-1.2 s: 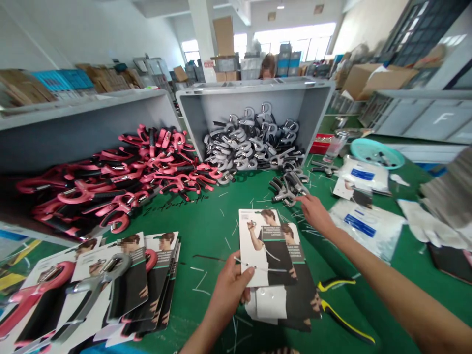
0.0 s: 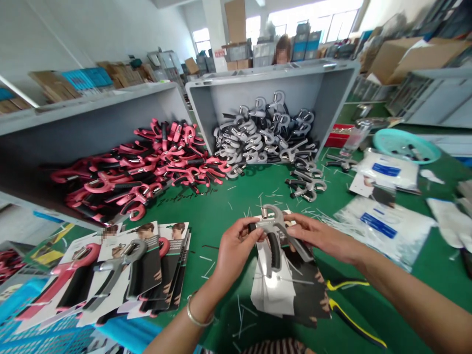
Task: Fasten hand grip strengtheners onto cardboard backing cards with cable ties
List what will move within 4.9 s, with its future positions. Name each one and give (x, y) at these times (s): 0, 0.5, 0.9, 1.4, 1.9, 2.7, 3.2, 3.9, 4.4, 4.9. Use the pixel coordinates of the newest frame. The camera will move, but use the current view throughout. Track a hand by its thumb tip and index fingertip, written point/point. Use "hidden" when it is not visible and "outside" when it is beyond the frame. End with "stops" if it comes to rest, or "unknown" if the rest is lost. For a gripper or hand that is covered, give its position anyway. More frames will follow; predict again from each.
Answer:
gray and black hand grip strengthener: (278, 234) (287, 254) (292, 261) (294, 261) (289, 260) (288, 259) (283, 254) (283, 260) stops
white cable tie: (289, 280) hidden hidden hidden hidden hidden hidden (271, 287) (279, 281) (280, 281)
left hand: (265, 230)/(263, 222) (267, 247)/(271, 244) (283, 243)/(284, 243) (285, 248)/(288, 244) (282, 246)/(287, 244) (282, 249)/(287, 248) (298, 286)/(297, 291) (264, 284)/(266, 279) (276, 280)/(279, 279) (276, 280)/(278, 280)
right hand: (289, 227)/(278, 219) (307, 261)/(298, 247) (295, 272)/(293, 274) (288, 248)/(290, 252) (287, 260)/(289, 266) (287, 250)/(287, 257) (287, 250)/(286, 250) (285, 286)/(286, 291) (284, 278)/(282, 277) (286, 279)/(293, 289)

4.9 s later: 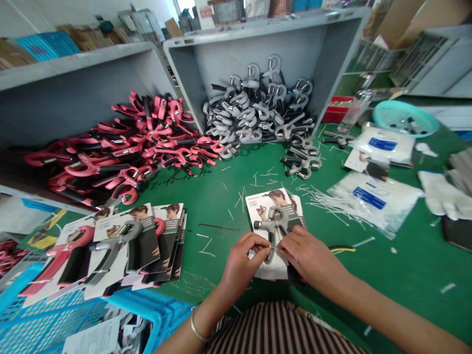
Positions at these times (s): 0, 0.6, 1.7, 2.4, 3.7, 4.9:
printed cardboard backing card: (275, 231) (275, 231) (275, 231) (275, 231) (257, 220) (245, 181)
gray and black hand grip strengthener: (277, 227) (276, 228) (284, 214) (287, 213) (263, 214) (243, 175)
yellow and black cutting pliers: (340, 251) (340, 251) (340, 251) (340, 251) (364, 250) (285, 222)
white cable tie: (272, 249) (272, 246) (272, 236) (272, 234) (254, 238) (259, 204)
left hand: (269, 250)/(271, 249) (267, 246)/(269, 246) (270, 234)/(270, 235) (271, 240)/(270, 233) (248, 221)/(239, 209) (239, 193)/(241, 192)
right hand: (279, 249)/(285, 257) (278, 246)/(281, 252) (273, 234)/(278, 238) (274, 233)/(275, 235) (366, 251)/(353, 255) (283, 230)/(279, 214)

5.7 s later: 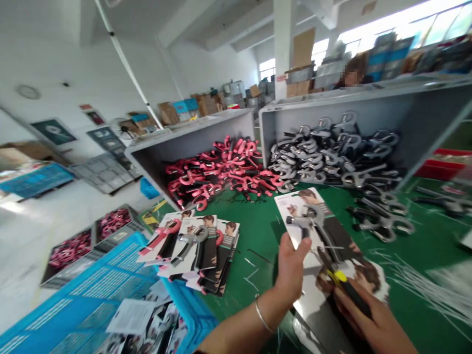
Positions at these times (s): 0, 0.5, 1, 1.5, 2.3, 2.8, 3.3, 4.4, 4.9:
printed cardboard backing card: (316, 236) (239, 231) (181, 227) stops
gray and black hand grip strengthener: (315, 228) (238, 226) (180, 224) stops
yellow and black cutting pliers: (345, 287) outside outside stops
printed cardboard backing card: (341, 310) (341, 310) (341, 310) (350, 287) (335, 276) (305, 263) (301, 262) (323, 280) (353, 297)
white cable tie: hidden hidden hidden (419, 271) (387, 273) (335, 248) (312, 252) (315, 270) (329, 279)
right hand: (330, 293)/(327, 282) outside (439, 313)/(438, 315) (432, 283)/(418, 271) (398, 263)/(382, 263) (343, 241)/(339, 243) (321, 250)/(314, 248) (326, 274)/(319, 273) (338, 280)/(330, 279)

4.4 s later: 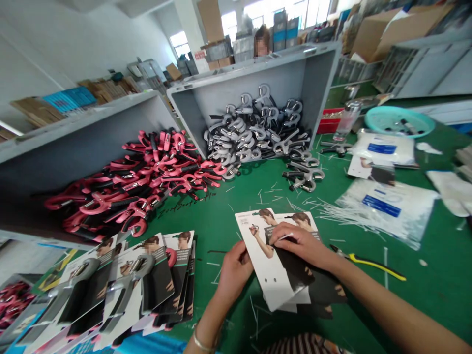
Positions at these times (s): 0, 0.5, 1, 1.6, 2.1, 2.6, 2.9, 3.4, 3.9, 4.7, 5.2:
printed cardboard backing card: (268, 256) (283, 263) (275, 260) (275, 258) (274, 259) (275, 253) (278, 254) (284, 250) (272, 238) (285, 251) (283, 249)
white cable tie: (268, 242) (279, 246) (273, 247) (273, 247) (271, 246) (275, 247) (285, 237) hidden hidden hidden hidden
white cable tie: hidden hidden hidden hidden hidden hidden hidden hidden (340, 194) (290, 225) (288, 227)
left hand: (260, 254)/(260, 246) (276, 274)/(289, 265) (265, 266)/(271, 266) stops
right hand: (276, 241)/(272, 243) (285, 244)/(280, 244) (284, 246)/(278, 247) (286, 243)/(277, 248) (283, 247)/(273, 245) (279, 249)/(275, 253) (290, 239)/(287, 242) (329, 203)/(329, 205) (335, 187)/(336, 190) (291, 223)/(284, 218) (294, 227)/(284, 222)

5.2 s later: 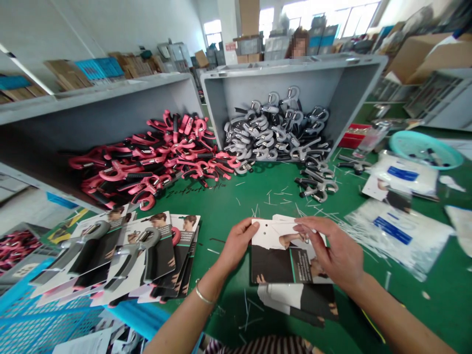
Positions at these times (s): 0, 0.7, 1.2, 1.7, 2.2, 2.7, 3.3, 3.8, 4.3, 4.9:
printed cardboard backing card: (289, 252) (297, 252) (299, 258) (297, 265) (298, 276) (284, 241) (291, 255) stops
gray and black hand grip strengthener: hidden hidden hidden hidden (320, 184) (319, 184) (326, 172) (305, 256) (301, 261) (299, 253)
white cable tie: (299, 231) (281, 217) (279, 223) (271, 230) (272, 245) (277, 265) (294, 282) (294, 282) hidden hidden
left hand: (260, 224)/(265, 221) (262, 220)/(270, 226) (261, 260)/(272, 258) (263, 245)/(270, 245) (259, 243)/(256, 229) (263, 247)/(262, 243) (254, 244)/(249, 229) (281, 249)/(284, 241) (295, 244)/(301, 242) (295, 242)/(298, 242)
right hand: (308, 232)/(299, 225) (284, 219)/(282, 222) (283, 224)/(281, 227) (278, 230)/(272, 232) (272, 249)/(273, 249) (320, 188)/(315, 189) (330, 177)/(333, 173) (317, 269)/(319, 265) (299, 261)/(298, 264) (301, 257)/(300, 263)

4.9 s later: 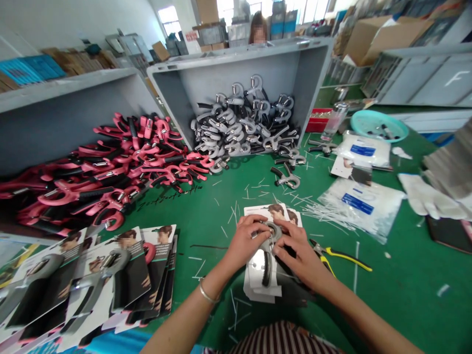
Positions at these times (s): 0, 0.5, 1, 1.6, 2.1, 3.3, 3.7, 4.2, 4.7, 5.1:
printed cardboard backing card: (270, 247) (270, 247) (270, 247) (270, 247) (270, 247) (270, 247) (270, 247) (270, 247) (262, 239) (262, 225)
gray and black hand grip strengthener: (271, 245) (271, 245) (271, 246) (264, 244) (262, 242) (262, 241) (262, 241) (261, 241) (258, 237) (257, 224)
white cable tie: hidden hidden hidden hidden (257, 264) (262, 264) (263, 260) (260, 260) (257, 248) (254, 238)
left hand: (270, 233)/(273, 233) (270, 235)/(273, 234) (271, 233)/(274, 238) (271, 274)/(255, 253) (246, 266)/(250, 263) (259, 265)/(262, 263) (257, 263)/(258, 261) (254, 261)/(258, 261) (251, 251)/(251, 251) (249, 240)/(248, 235)
right hand: (276, 247)/(277, 253) (275, 246)/(274, 250) (274, 236)/(270, 229) (276, 249)/(272, 249) (267, 263)/(271, 267) (265, 261)/(271, 265) (267, 259)/(273, 265) (261, 262)/(264, 262) (258, 251)/(259, 252) (255, 241)/(257, 244)

